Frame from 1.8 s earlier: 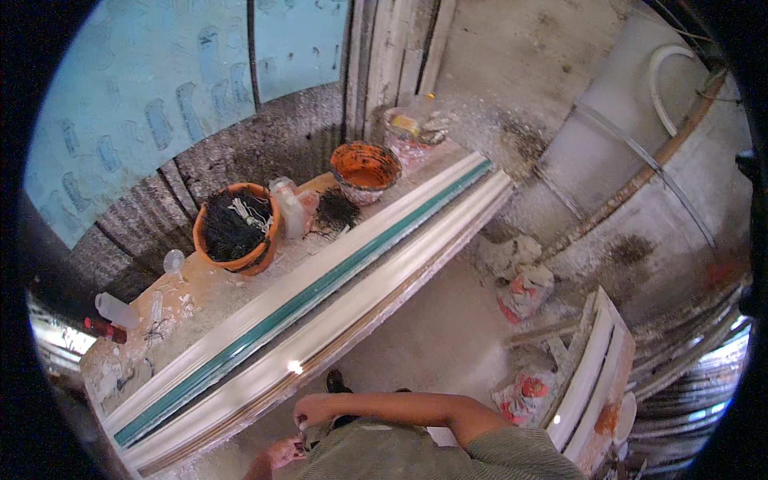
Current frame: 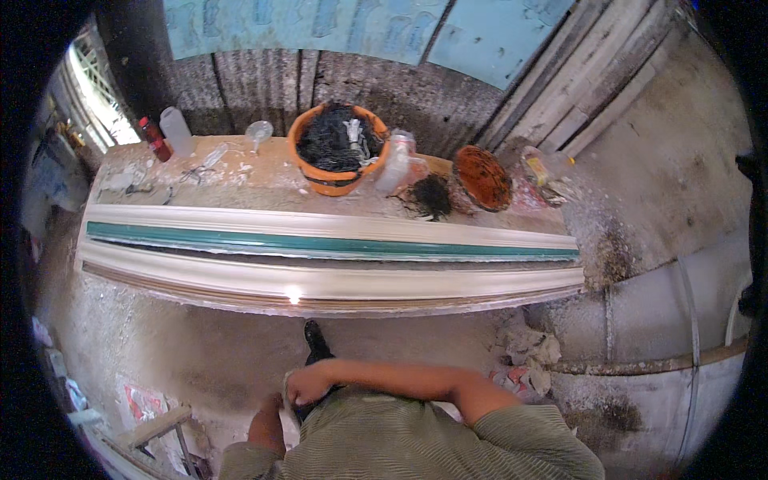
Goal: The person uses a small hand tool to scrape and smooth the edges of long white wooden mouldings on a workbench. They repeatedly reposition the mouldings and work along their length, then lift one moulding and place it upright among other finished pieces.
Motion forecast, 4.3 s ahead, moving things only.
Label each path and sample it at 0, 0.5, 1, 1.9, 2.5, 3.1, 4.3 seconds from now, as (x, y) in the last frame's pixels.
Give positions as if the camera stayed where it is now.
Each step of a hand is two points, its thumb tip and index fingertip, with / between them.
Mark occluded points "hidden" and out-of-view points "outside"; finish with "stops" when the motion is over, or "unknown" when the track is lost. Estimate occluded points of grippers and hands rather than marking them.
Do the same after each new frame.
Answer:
long cream-white moulding: (324, 283) (284, 281) (293, 285) (295, 316) (297, 277) (290, 238) (277, 241)
long cream-white moulding: (326, 226) (326, 226) (326, 226) (326, 226) (326, 226) (326, 226) (276, 233)
small hand scraper tool: (287, 390) (424, 278) (425, 282) hidden hidden hidden hidden
left hand: (285, 392)/(280, 395) (177, 291)/(171, 288) (218, 260)/(187, 270) (206, 292)/(183, 297) (199, 262)/(190, 258) (215, 214)/(184, 222) (230, 221)/(196, 238)
right hand: (304, 403)/(295, 404) (418, 292)/(418, 267) (426, 298)/(425, 273) (471, 312)/(467, 302) (488, 283)/(484, 277) (470, 242)/(463, 232) (455, 252)/(456, 240)

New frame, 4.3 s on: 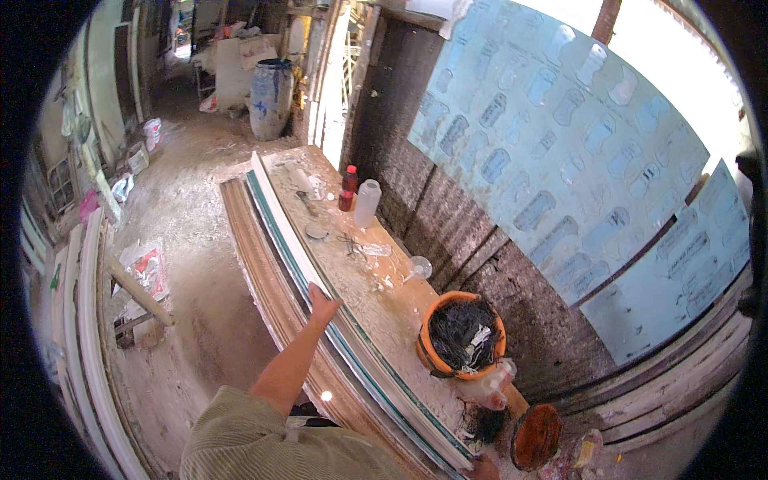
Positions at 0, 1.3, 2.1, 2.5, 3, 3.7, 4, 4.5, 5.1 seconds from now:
long cream-white moulding: (358, 348) (231, 230) (188, 147) (197, 82) (161, 43) (62, 129) hidden hidden hidden
long cream-white moulding: (362, 344) (219, 226) (185, 140) (195, 78) (162, 41) (63, 129) hidden hidden hidden
left hand: (342, 301)/(310, 282) (179, 225)/(169, 183) (167, 169)/(181, 171) (170, 127)/(181, 130) (141, 102)/(151, 103) (92, 129)/(95, 131) (71, 155)/(72, 158) unknown
right hand: (462, 471)/(473, 463) outside/(338, 476) (223, 303)/(227, 297) (201, 197)/(203, 195) (165, 162)/(166, 162) (114, 165)/(114, 166) (91, 183)/(92, 184) (63, 207)/(64, 207) (42, 233)/(43, 234)

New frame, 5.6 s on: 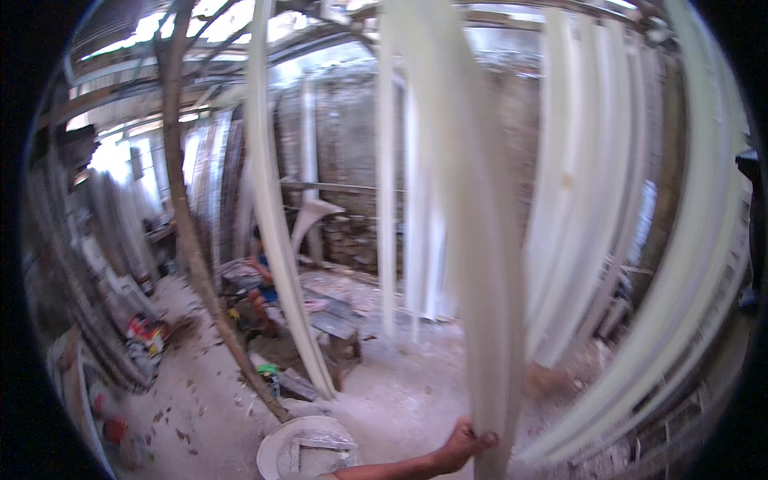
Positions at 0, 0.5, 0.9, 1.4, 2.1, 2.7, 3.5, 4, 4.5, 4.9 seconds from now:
long cream-white moulding: (486, 264) (395, 210) (357, 166) (342, 142) (326, 142) (312, 138) (339, 140) (367, 137) (365, 127) (362, 127)
long cream-white moulding: (486, 264) (395, 210) (359, 164) (343, 140) (324, 140) (311, 135) (336, 140) (331, 143) (297, 144) (289, 148)
left hand: (494, 435)/(500, 434) (435, 337)/(436, 342) (425, 283)/(432, 287) (407, 254)/(409, 256) (373, 246)/(373, 249) (368, 250)/(363, 250) (360, 247)/(359, 246) (362, 245)/(353, 244) (344, 254)/(336, 255) (339, 260)/(335, 259)
right hand: outside (469, 453)/(470, 445) (466, 393)/(466, 387) (447, 354)/(447, 355) (397, 339)/(399, 340) (391, 310)/(394, 301) (386, 254)/(388, 249) (394, 250)/(396, 239) (387, 205)/(390, 192) (380, 193)/(383, 180)

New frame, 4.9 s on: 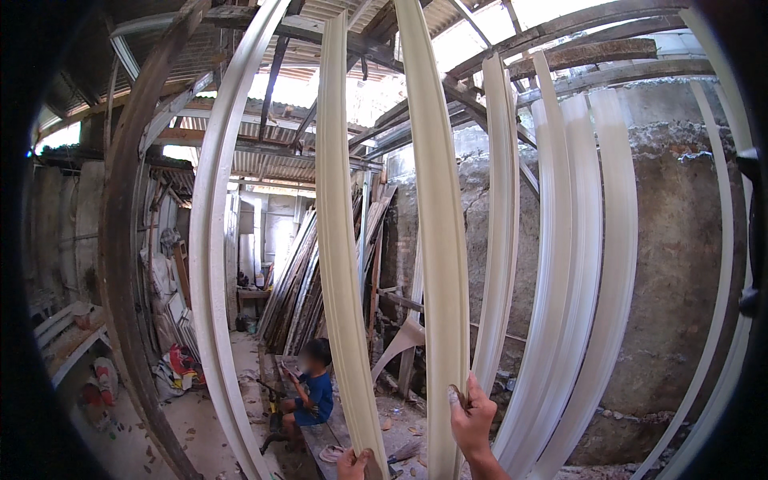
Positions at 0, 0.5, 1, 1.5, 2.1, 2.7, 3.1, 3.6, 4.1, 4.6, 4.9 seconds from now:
long cream-white moulding: (340, 264) (349, 258) (425, 247) (544, 278) (630, 277) (699, 278) (736, 278) hidden hidden hidden hidden
small hand scraper tool: (456, 397) (454, 414) hidden hidden hidden hidden hidden hidden hidden hidden hidden
left hand: (364, 452)/(362, 447) (376, 459)/(377, 457) (441, 479)/(440, 479) outside (582, 460)/(586, 459) (672, 408)/(679, 407) (663, 421)/(670, 422) (646, 474)/(655, 469) (661, 460)/(666, 461) stops
right hand: (454, 395)/(467, 371) (446, 413)/(459, 391) (470, 455)/(478, 436) outside outside (642, 475)/(641, 471) (665, 451)/(664, 447) (697, 424)/(698, 422) unknown

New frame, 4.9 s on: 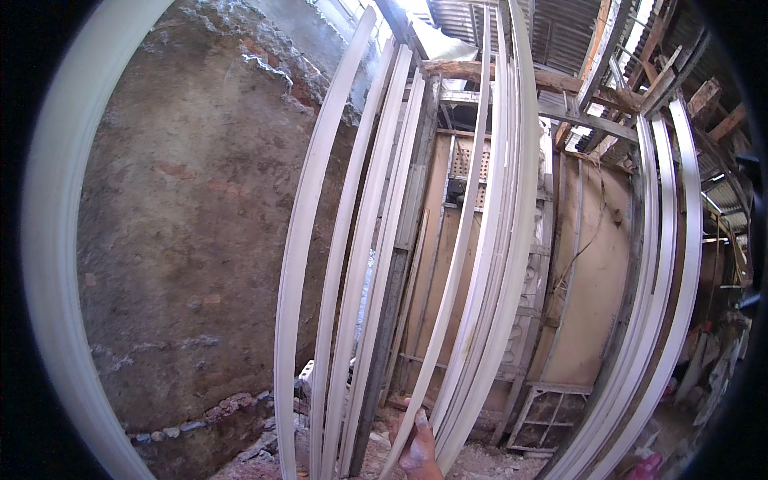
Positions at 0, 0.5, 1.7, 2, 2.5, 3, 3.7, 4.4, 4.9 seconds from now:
right hand: (421, 408)/(406, 404) (412, 427)/(399, 424) outside outside unknown

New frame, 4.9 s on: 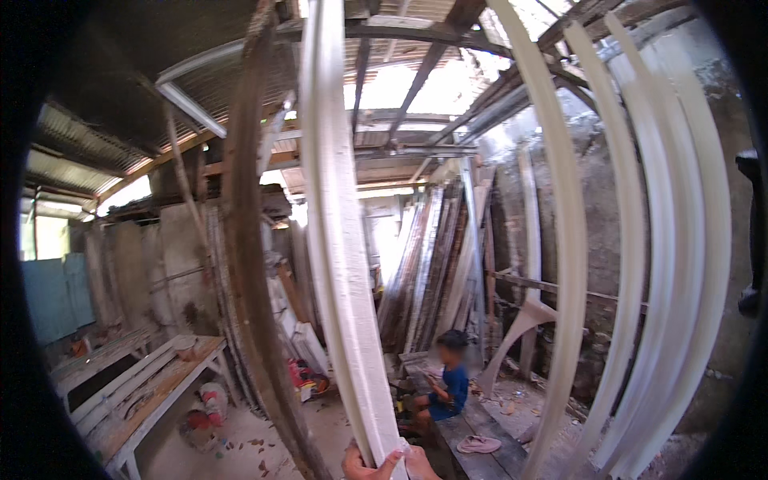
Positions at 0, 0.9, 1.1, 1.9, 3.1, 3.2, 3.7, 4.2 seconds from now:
right hand: (395, 453)/(387, 455) outside unknown

